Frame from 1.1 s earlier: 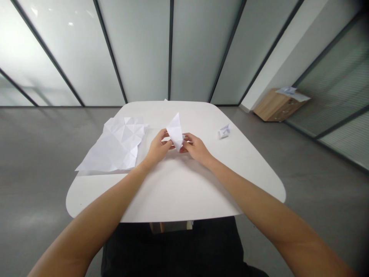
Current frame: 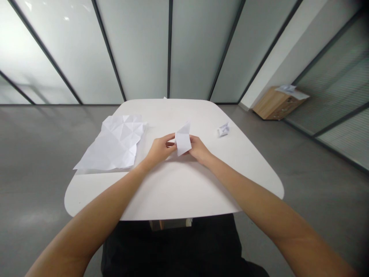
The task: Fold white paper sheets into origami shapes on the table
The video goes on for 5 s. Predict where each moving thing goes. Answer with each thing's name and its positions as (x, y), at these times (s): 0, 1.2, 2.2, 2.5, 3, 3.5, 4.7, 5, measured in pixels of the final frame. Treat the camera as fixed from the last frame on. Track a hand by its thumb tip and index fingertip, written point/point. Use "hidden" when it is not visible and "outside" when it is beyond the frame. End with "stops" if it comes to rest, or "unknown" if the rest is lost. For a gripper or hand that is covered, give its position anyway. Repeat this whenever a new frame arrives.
folded white paper origami: (183, 142) (175, 138) (178, 146) (173, 143) (172, 142) (174, 143) (176, 143) (174, 140)
left hand: (178, 145)/(181, 136) (174, 142)/(178, 134) (179, 151)/(183, 139) (176, 146)/(177, 131) (174, 143)/(177, 133) (174, 144)/(178, 135) (178, 146)/(177, 138) (173, 141)/(171, 132)
right hand: (178, 140)/(178, 140) (179, 138)/(174, 134) (185, 135)/(183, 130) (184, 136)/(186, 136) (184, 134)/(185, 124) (182, 141)/(180, 136) (184, 132)/(182, 126) (180, 137)/(179, 130)

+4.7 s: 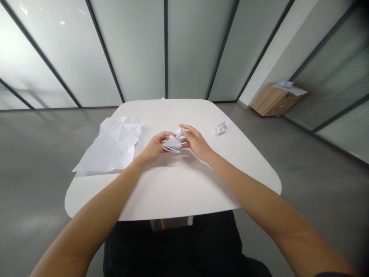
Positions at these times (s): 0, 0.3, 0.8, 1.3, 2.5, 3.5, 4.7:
folded white paper origami: (174, 143) (171, 140) (176, 138) (172, 137) (173, 133) (174, 132) (173, 138)
left hand: (175, 145)/(175, 138) (171, 140)/(169, 132) (177, 143)/(172, 132) (177, 142)/(169, 137) (171, 135)/(169, 128) (165, 128)/(169, 134) (167, 130)/(168, 129)
right hand: (181, 132)/(179, 126) (177, 137)/(177, 130) (180, 140)/(178, 134) (181, 143)/(179, 131) (184, 133)/(186, 123) (183, 133)/(187, 123) (183, 131)/(183, 125)

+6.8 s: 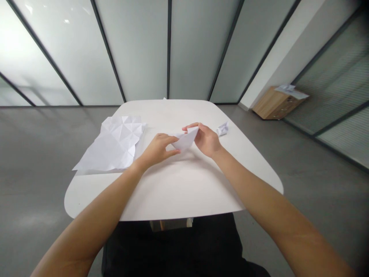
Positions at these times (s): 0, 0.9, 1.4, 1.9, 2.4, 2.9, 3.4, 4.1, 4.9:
folded white paper origami: (185, 141) (183, 139) (183, 139) (179, 142) (178, 141) (173, 136) (174, 138) (173, 146) (176, 142)
left hand: (180, 152)/(180, 144) (176, 149)/(179, 150) (175, 139)/(172, 133) (172, 143)/(173, 141) (172, 137)/(170, 140) (167, 130)/(168, 131) (172, 136)/(172, 129) (177, 147)/(175, 133) (174, 137)/(175, 135)
right hand: (199, 123)/(191, 130) (184, 144)/(182, 145) (184, 140)/(183, 141) (183, 142)/(182, 144) (180, 143)/(180, 145) (191, 133)/(188, 124) (183, 136)/(181, 128) (175, 143)/(175, 137) (184, 135)/(187, 131)

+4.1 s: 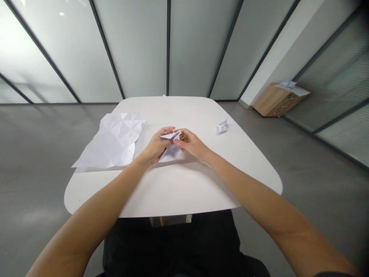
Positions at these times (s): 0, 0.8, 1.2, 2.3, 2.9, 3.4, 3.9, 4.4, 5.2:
folded white paper origami: (172, 143) (176, 139) (178, 137) (179, 136) (178, 136) (177, 130) (175, 125) (175, 130) (179, 131)
left hand: (177, 144)/(174, 130) (173, 134)/(174, 132) (176, 135)/(177, 133) (175, 143)/(173, 140) (174, 138)/(174, 139) (171, 131)/(172, 139) (166, 128)/(164, 132) (173, 135)/(168, 128) (175, 138)/(176, 134)
right hand: (175, 140)/(174, 134) (184, 132)/(187, 128) (180, 141)/(177, 141) (182, 133)/(178, 130) (178, 137)/(178, 135) (182, 131)/(185, 133) (184, 130)/(190, 131) (187, 131)/(189, 126) (189, 130)/(189, 129)

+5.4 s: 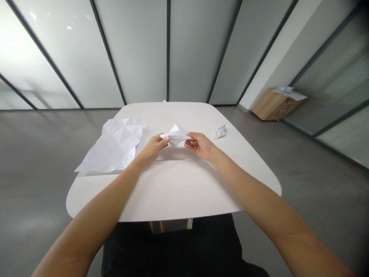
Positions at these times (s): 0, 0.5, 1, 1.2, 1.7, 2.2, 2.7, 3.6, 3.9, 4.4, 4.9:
folded white paper origami: (176, 135) (175, 136) (175, 138) (176, 139) (175, 140) (174, 140) (175, 137) (178, 132) (174, 137) (175, 145) (177, 145)
left hand: (171, 138)/(173, 140) (169, 134)/(173, 131) (162, 131)/(173, 134) (166, 133)/(180, 138) (169, 136)/(179, 134) (172, 138)/(179, 136) (176, 141)/(177, 135) (173, 137)/(170, 128) (164, 136)/(163, 130) (165, 141)/(166, 128) (166, 145)/(169, 135)
right hand: (186, 135)/(188, 135) (186, 133)/(189, 135) (185, 140)/(184, 135) (185, 143)/(178, 136) (186, 141)/(181, 137) (180, 142)/(180, 138) (178, 139)/(183, 136) (180, 142)/(174, 141) (184, 136)/(181, 133) (178, 141)/(178, 130) (185, 141)/(178, 137)

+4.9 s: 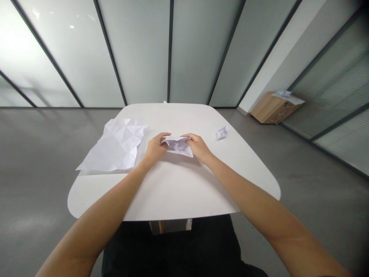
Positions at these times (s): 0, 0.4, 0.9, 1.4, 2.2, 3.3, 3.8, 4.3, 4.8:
folded white paper origami: (179, 146) (178, 149) (174, 148) (177, 147) (179, 146) (186, 150) (181, 143) stops
left hand: (168, 145)/(171, 136) (178, 146)/(179, 139) (174, 142)/(173, 137) (174, 139)/(177, 137) (180, 143)/(177, 143) (182, 146)/(184, 144) (178, 142)/(174, 137) (175, 139)/(171, 136) (176, 139)/(171, 138)
right hand: (186, 143)/(180, 139) (181, 143)/(180, 140) (179, 149)/(177, 141) (179, 146)/(180, 145) (179, 139)/(177, 150) (191, 129)/(190, 130) (180, 140)/(185, 129) (185, 139)/(186, 130) (184, 137)/(185, 131)

